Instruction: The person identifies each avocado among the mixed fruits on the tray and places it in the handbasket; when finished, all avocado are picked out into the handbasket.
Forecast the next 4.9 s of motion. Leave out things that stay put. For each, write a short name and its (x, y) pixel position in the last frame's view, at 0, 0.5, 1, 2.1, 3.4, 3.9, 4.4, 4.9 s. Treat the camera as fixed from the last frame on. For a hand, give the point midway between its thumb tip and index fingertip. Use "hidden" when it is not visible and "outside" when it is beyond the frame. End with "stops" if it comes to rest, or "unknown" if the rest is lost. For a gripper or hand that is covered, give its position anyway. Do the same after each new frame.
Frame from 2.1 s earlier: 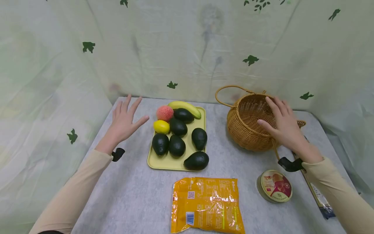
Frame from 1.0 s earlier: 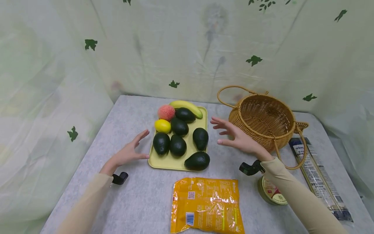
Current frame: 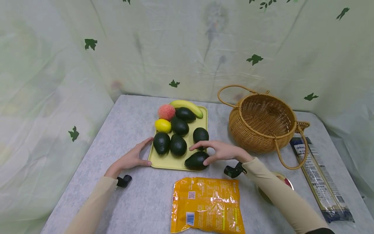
dark green avocado: (198, 161) (197, 161) (197, 161) (226, 119) hidden (250, 114) stops
right hand: (191, 156) (189, 163) (189, 164) (219, 114) (248, 116) (248, 108) (229, 112) (208, 125)

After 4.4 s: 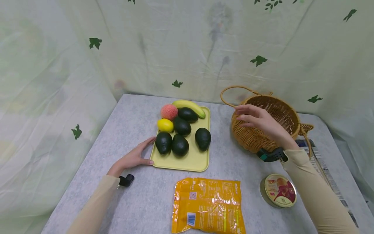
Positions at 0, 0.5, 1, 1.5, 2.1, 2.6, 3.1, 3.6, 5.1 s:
dark green avocado: (203, 138) (203, 138) (203, 138) (203, 138) (203, 139) (202, 139) (217, 123) (252, 111) (258, 127)
right hand: (232, 113) (210, 125) (200, 133) (195, 136) (194, 137) (195, 134) (211, 117) (248, 103) (251, 108)

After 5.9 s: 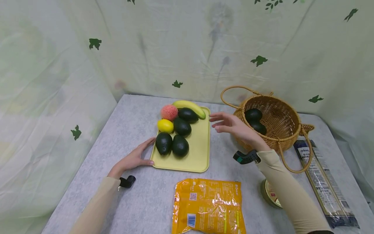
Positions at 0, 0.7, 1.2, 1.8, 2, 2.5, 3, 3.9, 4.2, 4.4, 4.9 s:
dark green avocado: (180, 146) (180, 146) (180, 146) (180, 147) (180, 147) (191, 140) (212, 130) (267, 114) (271, 118) (272, 134) (272, 134)
right hand: (207, 122) (185, 138) (178, 145) (171, 146) (172, 146) (184, 138) (206, 126) (263, 109) (266, 114) (264, 117) (258, 116)

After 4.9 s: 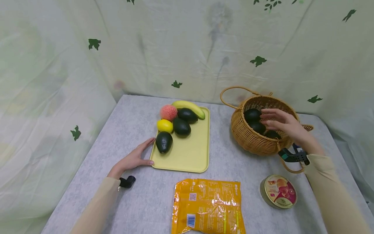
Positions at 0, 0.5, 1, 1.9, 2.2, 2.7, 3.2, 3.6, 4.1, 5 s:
dark green avocado: (164, 142) (164, 142) (164, 142) (164, 142) (164, 142) (164, 143) (165, 145) (172, 138) (204, 124) (274, 112)
right hand: (257, 116) (234, 115) (198, 123) (164, 136) (160, 138) (154, 140) (155, 144) (164, 137) (198, 122) (270, 108)

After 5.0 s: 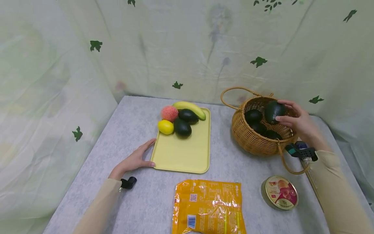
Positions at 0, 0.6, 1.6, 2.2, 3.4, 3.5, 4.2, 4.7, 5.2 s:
dark green avocado: (275, 113) (265, 118) (261, 129) stops
dark green avocado: (182, 128) (182, 128) (182, 128) (182, 128) (182, 128) (182, 128) (182, 128) (191, 127) (214, 113)
right hand: (270, 109) (259, 113) (248, 106) (208, 106) (176, 123) (175, 124) (173, 130) (182, 127) (207, 112)

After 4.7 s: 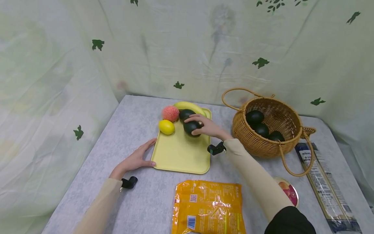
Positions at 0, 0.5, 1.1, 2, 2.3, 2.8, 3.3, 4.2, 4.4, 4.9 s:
dark green avocado: (192, 127) (215, 114) (267, 109) (257, 118) (257, 118) (257, 118) (257, 118) (273, 119) stops
right hand: (183, 127) (208, 112) (261, 105) (267, 113) (259, 116) (257, 114) (252, 113) (257, 103) (248, 98) (213, 97)

